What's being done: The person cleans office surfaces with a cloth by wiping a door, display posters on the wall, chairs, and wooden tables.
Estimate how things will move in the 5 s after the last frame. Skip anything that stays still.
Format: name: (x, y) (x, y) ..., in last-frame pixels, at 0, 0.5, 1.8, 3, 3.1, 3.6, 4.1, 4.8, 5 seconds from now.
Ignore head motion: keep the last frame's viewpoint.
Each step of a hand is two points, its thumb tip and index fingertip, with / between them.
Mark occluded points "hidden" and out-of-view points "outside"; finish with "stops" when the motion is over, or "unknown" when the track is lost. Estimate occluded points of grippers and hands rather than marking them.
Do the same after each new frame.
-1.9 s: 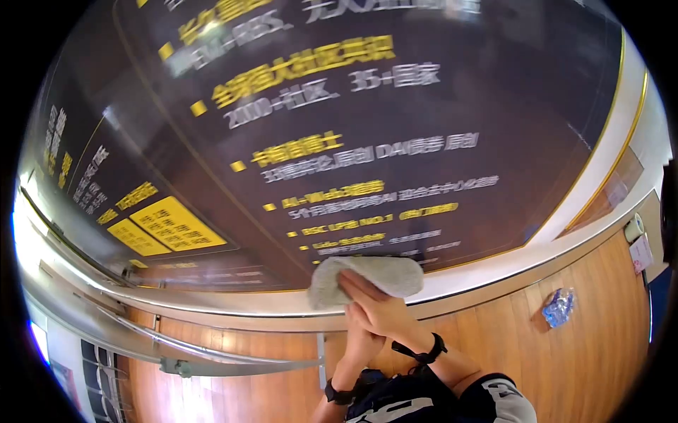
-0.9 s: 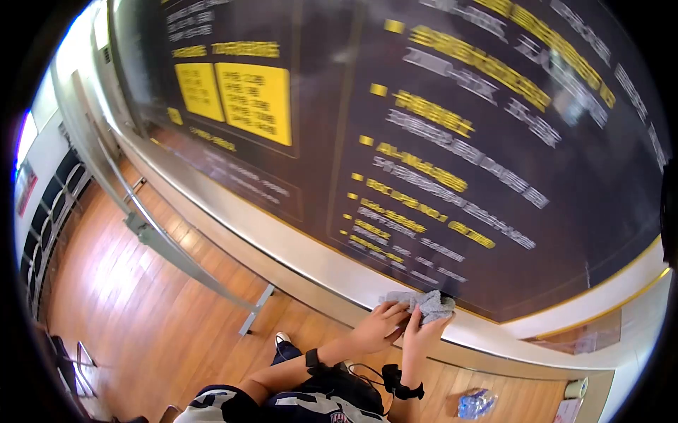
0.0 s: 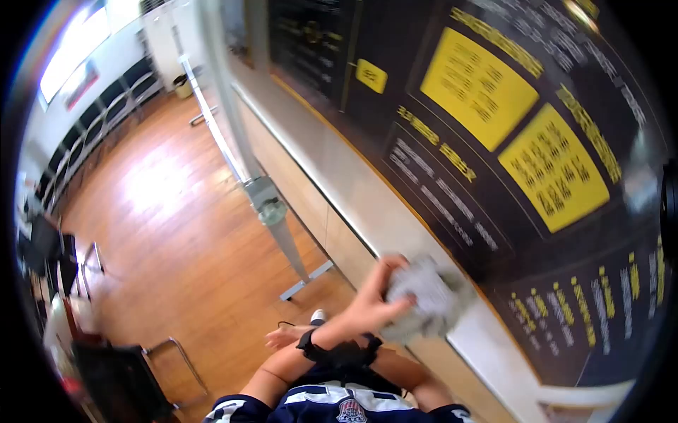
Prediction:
gray cleaning cloth: (424, 297) (381, 291) outside hidden hidden hidden hidden hidden hidden
left hand: (411, 300)/(406, 266) (390, 304)/(371, 289) outside unknown
right hand: (294, 308)/(288, 298) (329, 399)/(312, 400) outside unknown

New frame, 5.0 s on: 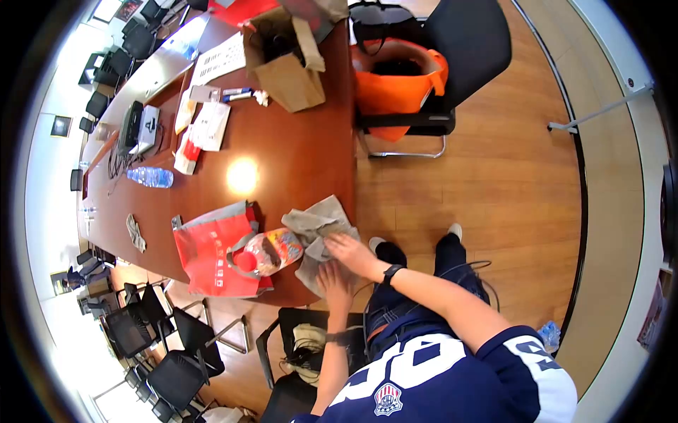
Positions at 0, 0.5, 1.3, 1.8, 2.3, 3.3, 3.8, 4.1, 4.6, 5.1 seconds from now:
gray cleaning cloth: (321, 237) (432, 213) (631, 279) (644, 282) hidden hidden hidden hidden hidden hidden
left hand: (351, 278)/(333, 261) (429, 232)/(432, 220) (633, 274)/(636, 277) (648, 261)/(648, 263) unknown
right hand: (338, 254)/(327, 241) (447, 213)/(442, 210) (608, 265)/(614, 260) (640, 299)/(641, 297) unknown

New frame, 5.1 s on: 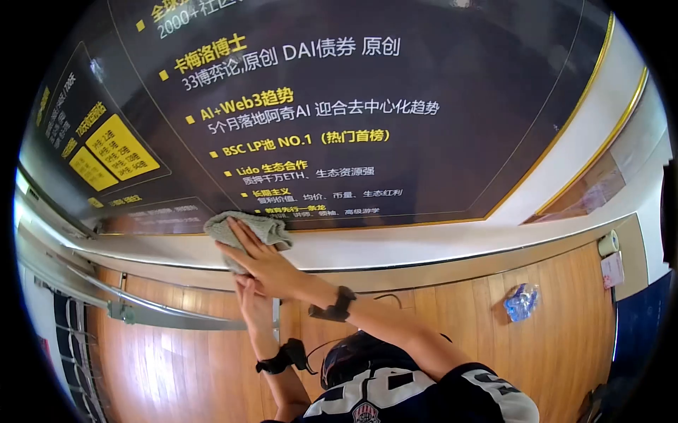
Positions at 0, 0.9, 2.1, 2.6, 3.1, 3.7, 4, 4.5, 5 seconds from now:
gray cleaning cloth: (248, 235) (495, 219) (264, 221) (461, 192) (517, 167) (215, 128) (136, 202) (199, 217) (363, 195)
left hand: (245, 279)/(237, 261) (493, 257)/(503, 230) (298, 258)/(256, 229) (470, 243)/(474, 204) (521, 207)/(544, 179) (240, 187)/(203, 134) (159, 225)/(141, 204) (234, 249)/(205, 217) (379, 239)/(362, 204)
right hand: (240, 278)/(220, 242) (498, 245)/(498, 233) (295, 249)/(286, 220) (471, 221)/(495, 197) (512, 189)/(531, 170) (231, 149)/(254, 91) (140, 223)/(127, 203) (217, 240)/(203, 214) (378, 234)/(387, 199)

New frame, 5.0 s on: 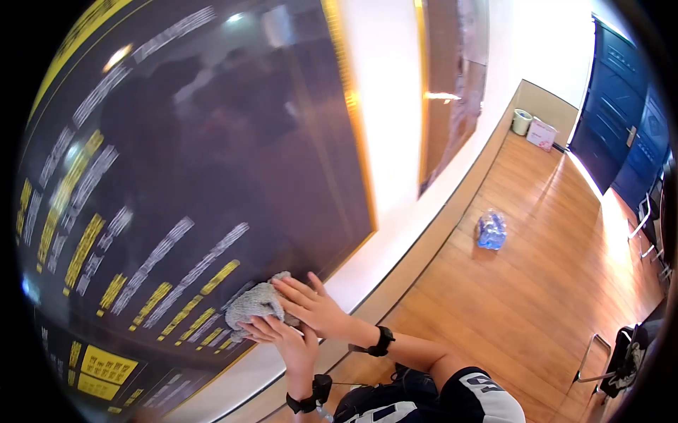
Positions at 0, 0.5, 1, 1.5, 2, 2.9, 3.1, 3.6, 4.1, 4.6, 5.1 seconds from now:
gray cleaning cloth: (261, 304) (484, 228) (535, 183) (544, 151) (478, 16) outside outside (473, 16) (451, 44) (531, 186) (585, 210)
left hand: (300, 319)/(259, 313) (497, 252)/(471, 227) (535, 189)/(521, 173) (542, 149)/(530, 143) (474, 27)/(469, 14) (461, 25)/(463, 9) (469, 11)/outside (473, 29)/(472, 14) (444, 66)/(436, 56) (534, 179)/(534, 180) (574, 200)/(576, 198)
right hand: (293, 318)/(276, 295) (494, 250)/(494, 225) (545, 189)/(540, 175) (547, 151)/(541, 139) (480, 46)/(486, 24) (476, 34)/(474, 21) (481, 18)/(485, 5) (481, 45)/(478, 33) (476, 63)/(472, 53) (531, 195)/(527, 194) (594, 225)/(591, 219)

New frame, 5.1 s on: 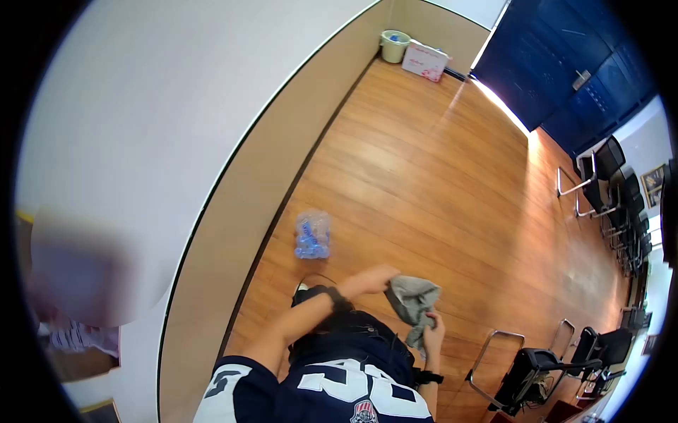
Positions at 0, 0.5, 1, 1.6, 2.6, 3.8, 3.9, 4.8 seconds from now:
gray cleaning cloth: (414, 302) (396, 181) (542, 187) (534, 104) (562, 79) (560, 44) (552, 39) (514, 10)
left hand: (388, 284)/(397, 279) (369, 180)/(372, 171) (545, 167)/(544, 166) (526, 94)/(522, 93) (558, 71)/(556, 73) (559, 45)/(557, 40) (550, 40)/(548, 36) (515, 13)/(513, 8)
right hand: (428, 329)/(427, 316) (420, 196)/(416, 192) (537, 206)/(539, 204) (541, 117)/(544, 112) (570, 91)/(570, 88) (560, 50)/(560, 44) (555, 44)/(553, 39) (515, 13)/(513, 9)

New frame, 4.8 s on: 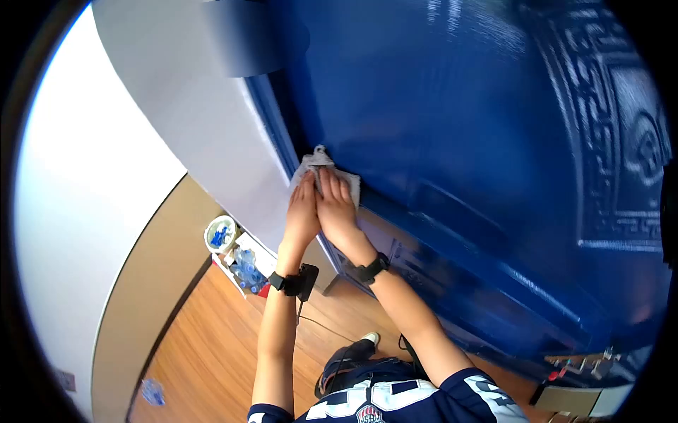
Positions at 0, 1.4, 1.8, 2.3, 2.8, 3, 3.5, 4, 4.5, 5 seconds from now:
gray cleaning cloth: (323, 178) (584, 346) (514, 294) (353, 202) (322, 179) (327, 183) (439, 251) (548, 314) (575, 339) (583, 405)
left hand: (319, 200)/(310, 173) (575, 370)/(599, 349) (513, 318)/(536, 299) (343, 219)/(348, 190) (326, 189)/(315, 165) (328, 195)/(318, 169) (425, 286)/(452, 249) (542, 337)/(563, 324) (570, 349)/(585, 337) (574, 405)/(578, 410)
right hand: (317, 199)/(316, 177) (573, 375)/(598, 356) (525, 322)/(544, 298) (361, 215)/(358, 188) (309, 189)/(309, 166) (312, 196)/(312, 172) (444, 283)/(454, 257) (546, 347)/(567, 330) (577, 358)/(591, 347) (566, 417)/(581, 415)

